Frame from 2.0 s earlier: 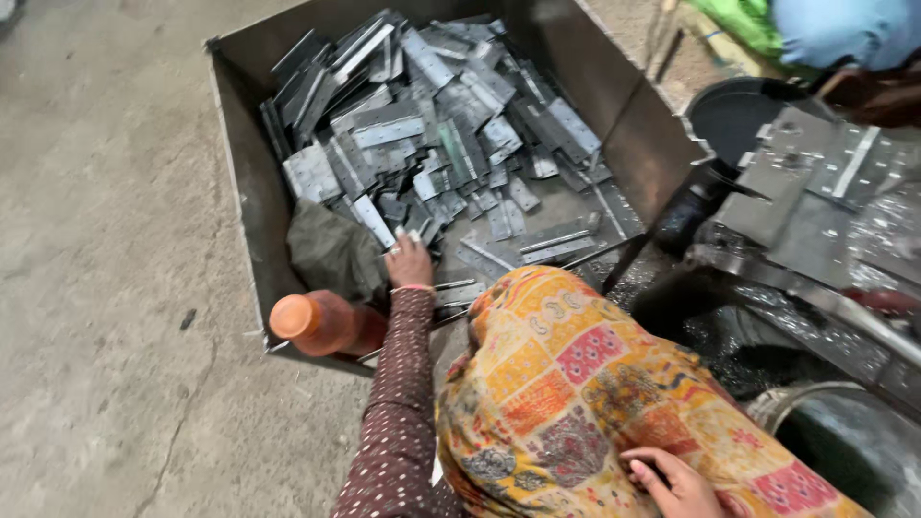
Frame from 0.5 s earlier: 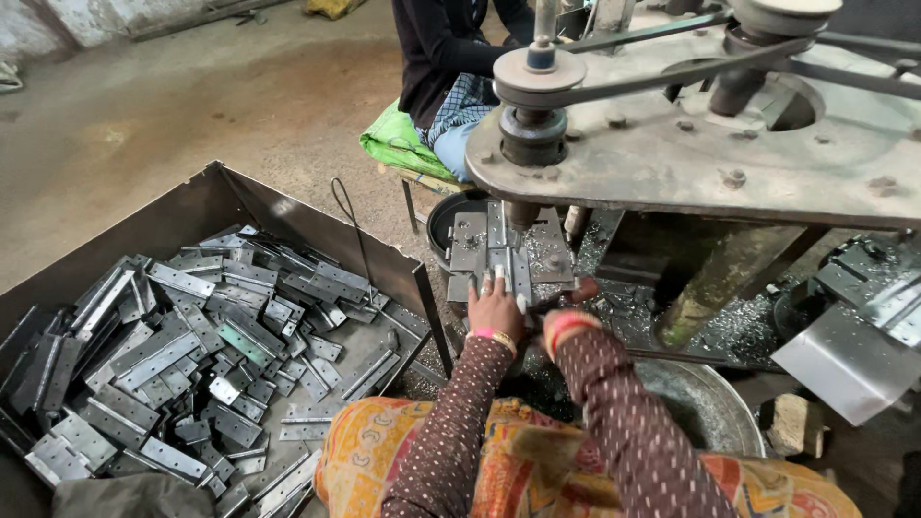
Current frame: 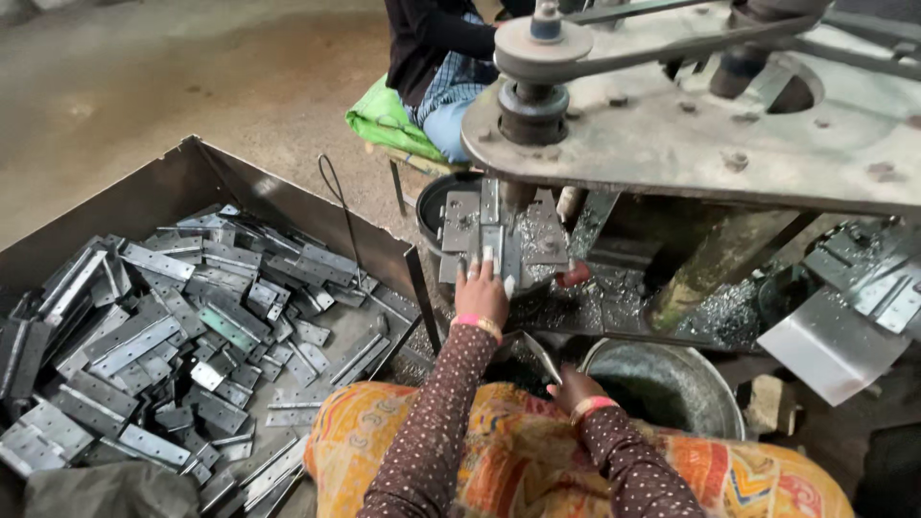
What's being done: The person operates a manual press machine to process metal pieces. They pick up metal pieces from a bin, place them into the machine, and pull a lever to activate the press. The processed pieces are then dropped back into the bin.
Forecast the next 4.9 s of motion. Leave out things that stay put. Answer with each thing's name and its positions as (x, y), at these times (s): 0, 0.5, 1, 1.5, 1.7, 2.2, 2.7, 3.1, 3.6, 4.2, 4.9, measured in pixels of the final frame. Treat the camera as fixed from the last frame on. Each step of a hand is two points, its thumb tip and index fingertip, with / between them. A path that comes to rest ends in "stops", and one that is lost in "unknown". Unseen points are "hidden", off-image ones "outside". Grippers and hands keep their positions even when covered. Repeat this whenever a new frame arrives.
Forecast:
curved metal press lever: (541, 357) (542, 357) (540, 362) (539, 355) (538, 358) (550, 340) (545, 339) (545, 329) (539, 357) stops
steel hinge: (497, 253) (494, 239) (494, 232) (494, 224) (490, 216) (505, 295) (487, 273) (501, 261) (496, 251) (496, 234) (498, 232)
left hand: (498, 287)/(494, 283) (501, 261)/(497, 263) (503, 270)/(499, 269) (493, 255)/(491, 255) (492, 253)/(489, 252) (502, 320)/(501, 298) (506, 280)/(497, 267) (510, 292)/(499, 280) (493, 288)/(490, 279) (500, 281)/(495, 275) (503, 277)/(498, 279)
right hand: (549, 381)/(564, 374) (550, 386)/(560, 389) (544, 388)/(563, 385) (543, 377)/(563, 375) (544, 391)/(560, 391) (560, 308)/(580, 303) (562, 307)/(581, 306) (554, 309)/(575, 309) (547, 389)/(562, 380) (549, 383)/(562, 397) (546, 387)/(564, 393)

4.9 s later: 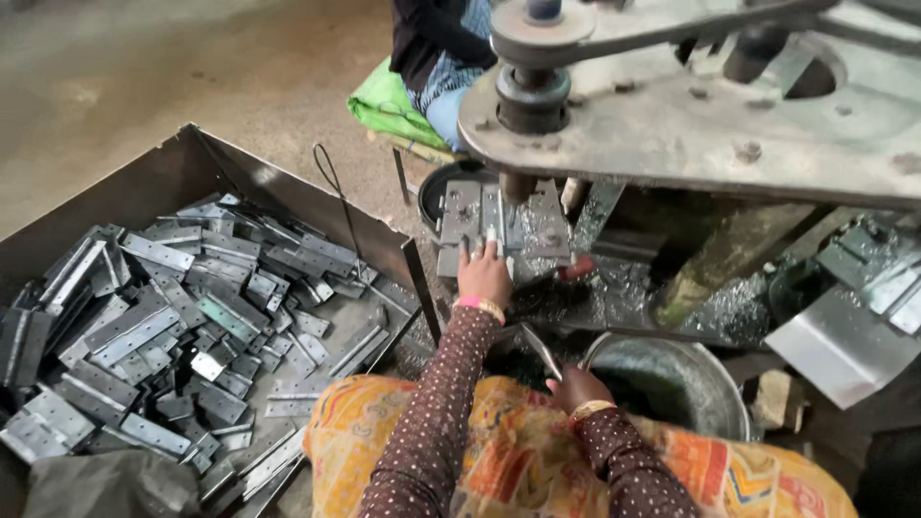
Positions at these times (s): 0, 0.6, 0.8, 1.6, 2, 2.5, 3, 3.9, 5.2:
curved metal press lever: (541, 351) (557, 361) (571, 347) (565, 356) (549, 355) (553, 359) (549, 365) (549, 332) (546, 343)
steel hinge: hidden hidden hidden (223, 315) (362, 271) (496, 272) (504, 253) (500, 235) (495, 216)
left hand: (502, 266)/(498, 268) (498, 257)/(495, 251) (383, 281)/(382, 266) (239, 325)/(240, 329) (340, 293)/(335, 277) (502, 305)/(491, 288) (504, 282)/(498, 278) (505, 270)/(498, 272) (497, 250)/(494, 251)
right hand: (546, 377)/(564, 383) (554, 381)/(569, 377) (564, 369)/(590, 364) (572, 387)/(598, 384) (551, 381)/(574, 377) (553, 386)/(574, 378) (555, 393)/(569, 396) (554, 358)/(573, 355) (552, 374)/(573, 377)

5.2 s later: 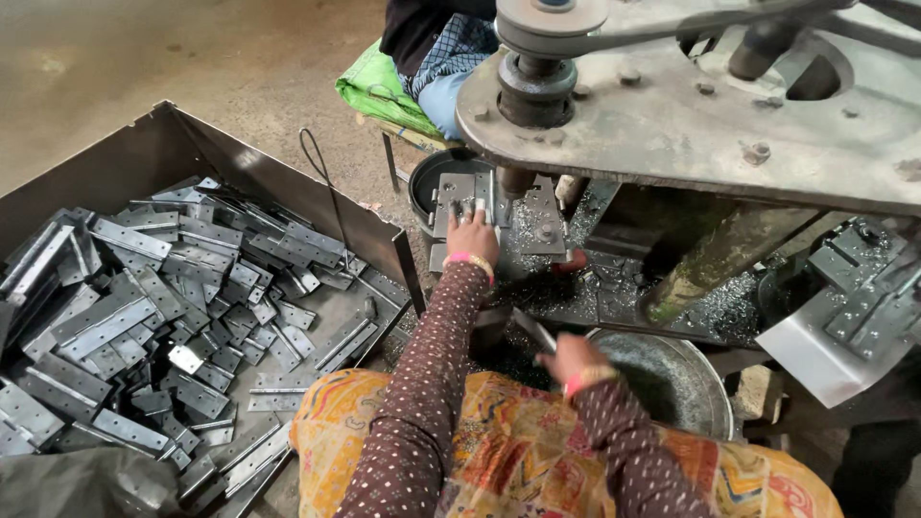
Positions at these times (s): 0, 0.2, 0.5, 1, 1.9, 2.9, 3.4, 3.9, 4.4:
curved metal press lever: (535, 331) (536, 356) (536, 323) (538, 325) (533, 351) (539, 321) (539, 328) (538, 330) (535, 345)
steel hinge: (488, 201) (491, 199) (490, 220) (492, 227) (475, 236) (494, 224) (494, 219) (495, 208) (492, 208)
left hand: (489, 236)/(486, 237) (487, 231)/(486, 233) (492, 264)/(490, 266) (504, 255)/(494, 240) (480, 257)/(469, 244) (499, 257)/(494, 255) stops
right hand: (541, 361)/(561, 365) (538, 382)/(556, 378) (546, 308)/(569, 311) (561, 296)/(582, 290) (538, 378)/(550, 362) (557, 345)/(570, 336) (549, 359)/(564, 352) (548, 360)/(561, 349) (541, 371)/(557, 374)

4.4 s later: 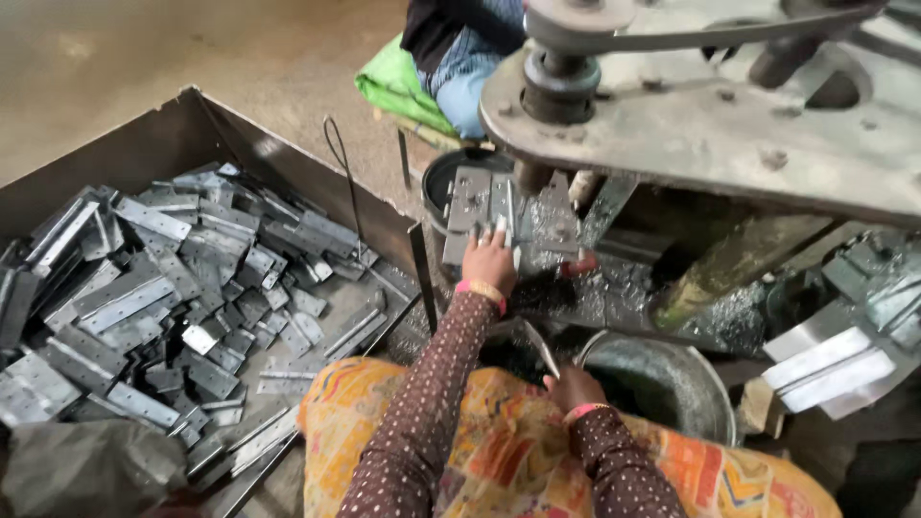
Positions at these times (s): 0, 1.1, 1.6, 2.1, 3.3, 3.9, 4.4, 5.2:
curved metal press lever: (541, 350) (579, 347) (578, 351) (576, 354) (549, 335) (553, 332) (548, 323) (549, 349)
steel hinge: hidden hidden hidden (289, 297) (517, 242) (514, 236) (508, 225) (516, 212)
left hand: (504, 257)/(503, 258) (300, 272)/(280, 252) (262, 246)/(238, 231) (311, 311)/(310, 306) (521, 275)/(510, 272) (517, 268)/(509, 268) (512, 263)/(504, 266) (520, 250)/(517, 253)
right hand: (545, 376)/(561, 380) (573, 371)/(596, 366) unknown

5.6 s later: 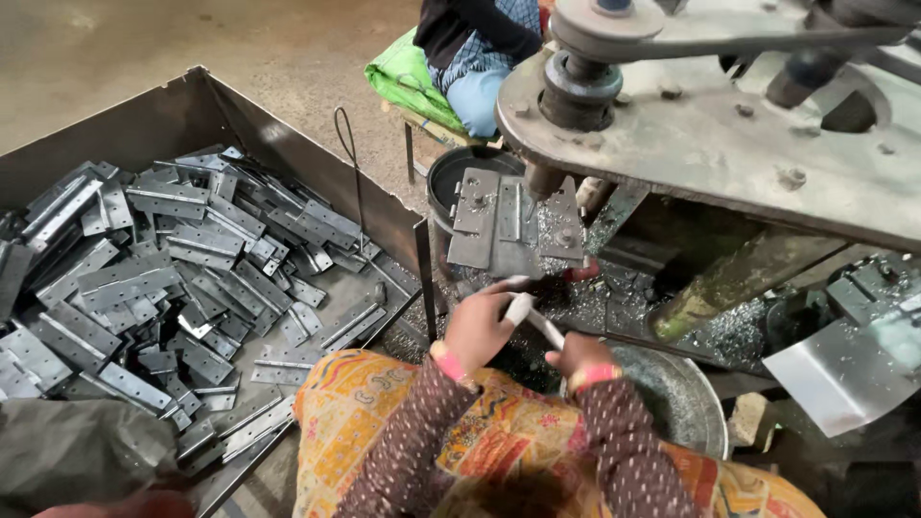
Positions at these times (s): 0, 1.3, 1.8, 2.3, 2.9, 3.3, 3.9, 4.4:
curved metal press lever: (545, 328) (548, 319) (547, 325) (552, 327) (543, 345) (544, 351) (544, 357) (539, 352)
steel hinge: (517, 249) (514, 232) (511, 227) (507, 248) (513, 235) (513, 219) (513, 213) (507, 189)
left hand: (515, 309)/(515, 298) (512, 281)/(505, 278) (526, 246)/(517, 236) (528, 286)/(497, 282) (509, 264)/(506, 261) (513, 255)/(507, 251) (519, 248)/(514, 252) (508, 232)/(504, 232)
right hand: (549, 361)/(568, 362) (564, 303)/(584, 300) (578, 303)/(596, 300) (572, 308)/(590, 305) (545, 374)/(559, 367) (548, 374)/(562, 370) (546, 378)/(560, 378) (542, 375)/(560, 382)

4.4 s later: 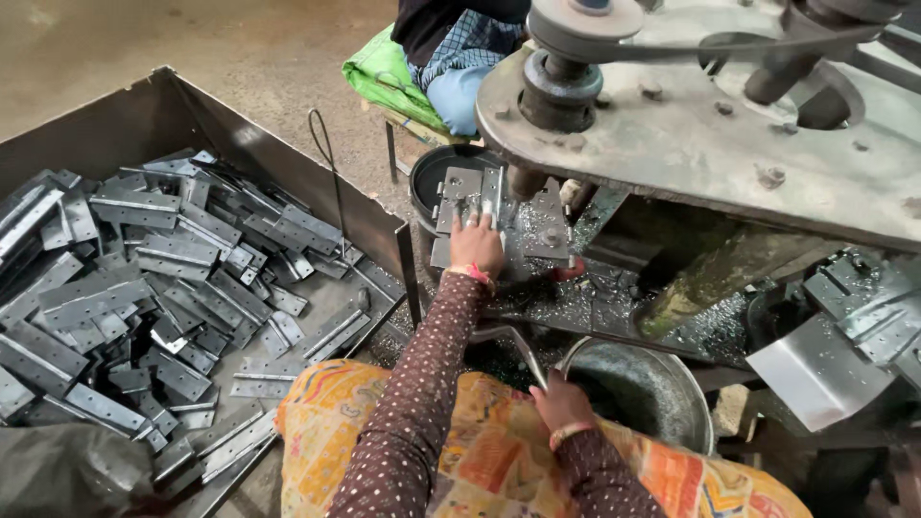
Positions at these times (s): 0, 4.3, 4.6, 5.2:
curved metal press lever: (530, 360) hidden (564, 383) (565, 371)
thin metal rod with looped end: (335, 178) (186, 351) (213, 382) (88, 341)
left hand: (498, 241)/(494, 241) (233, 388)/(226, 379) (258, 441)/(248, 420) (156, 383)/(146, 374)

